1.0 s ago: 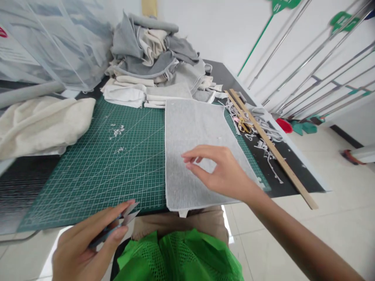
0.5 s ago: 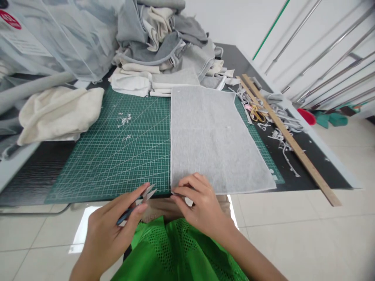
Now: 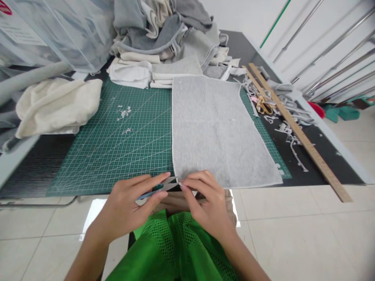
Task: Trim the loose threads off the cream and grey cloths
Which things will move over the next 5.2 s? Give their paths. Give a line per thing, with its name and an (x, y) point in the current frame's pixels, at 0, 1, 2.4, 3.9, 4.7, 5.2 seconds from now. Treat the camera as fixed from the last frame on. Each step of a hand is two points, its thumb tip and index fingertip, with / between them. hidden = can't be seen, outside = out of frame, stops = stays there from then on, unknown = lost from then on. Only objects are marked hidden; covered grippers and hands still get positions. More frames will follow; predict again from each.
blue thread snips: (157, 188) (166, 183) (168, 185) (167, 188) (169, 187) (173, 189)
light grey cloth with white edging: (218, 133) (217, 130) (216, 129) (213, 129) (211, 129) (208, 129)
small white thread scrap: (179, 183) (185, 182) (186, 180) stops
left hand: (162, 193)/(169, 174) (173, 186)/(183, 173) (173, 187)/(183, 174) (172, 190)/(181, 177) (172, 190)/(182, 175) (175, 192)/(181, 177)
right hand: (186, 187)/(179, 186) (190, 185)/(184, 183) (190, 185)/(186, 183) (192, 185)/(189, 183) stops

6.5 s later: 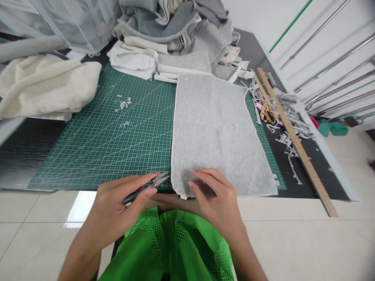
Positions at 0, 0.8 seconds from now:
blue thread snips: (146, 187) (116, 182)
left hand: (153, 189)/(159, 175) (126, 183)/(130, 167)
right hand: (195, 184)/(191, 175) (193, 141)/(188, 147)

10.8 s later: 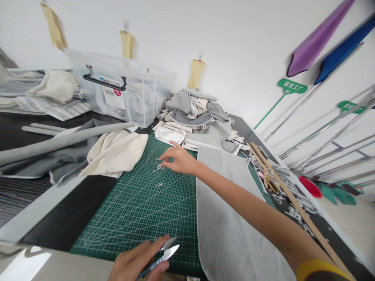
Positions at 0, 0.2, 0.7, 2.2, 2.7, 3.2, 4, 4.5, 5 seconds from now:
blue thread snips: (159, 257) (158, 257) (158, 256) (171, 223) (176, 214) (172, 218) stops
left hand: (164, 261)/(170, 239) (163, 263)/(169, 239) (164, 263)/(169, 239) (172, 226)/(175, 214) (176, 215)/(180, 202) (173, 203)/(173, 187) (171, 163)/(168, 163) (186, 168)/(183, 168) (183, 170)/(181, 166)
right hand: (160, 166)/(158, 163) (161, 165)/(156, 165) (163, 164)/(157, 161) (171, 162)/(167, 159) (177, 163)/(172, 159) (177, 163)/(171, 159) (199, 152)/(193, 148) (190, 159)/(184, 155) (187, 157)/(183, 153)

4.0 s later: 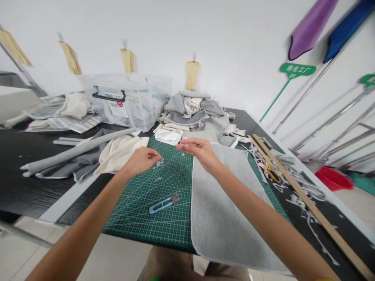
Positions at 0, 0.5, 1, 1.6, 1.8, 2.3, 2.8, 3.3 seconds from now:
left hand: (163, 159)/(163, 160) (176, 161)/(176, 162) (173, 164)/(173, 161) (172, 164)/(170, 166) (165, 163)/(165, 165) (155, 159)/(164, 157) (159, 161)/(162, 160) (150, 151)/(153, 148)
right hand: (181, 146)/(178, 143) (175, 153)/(171, 150) (173, 152)/(170, 148) (176, 150)/(172, 146) (180, 146)/(177, 142) (192, 159)/(188, 156) (202, 163)/(199, 161) (209, 169)/(205, 167)

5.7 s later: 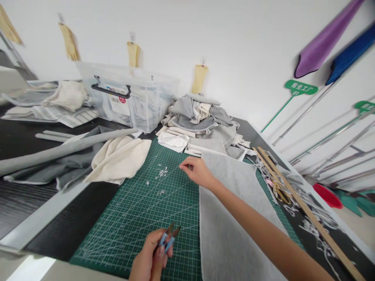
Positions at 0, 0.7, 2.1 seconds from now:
right hand: (181, 166)/(180, 168) (161, 173)/(158, 174) (205, 155)/(204, 155)

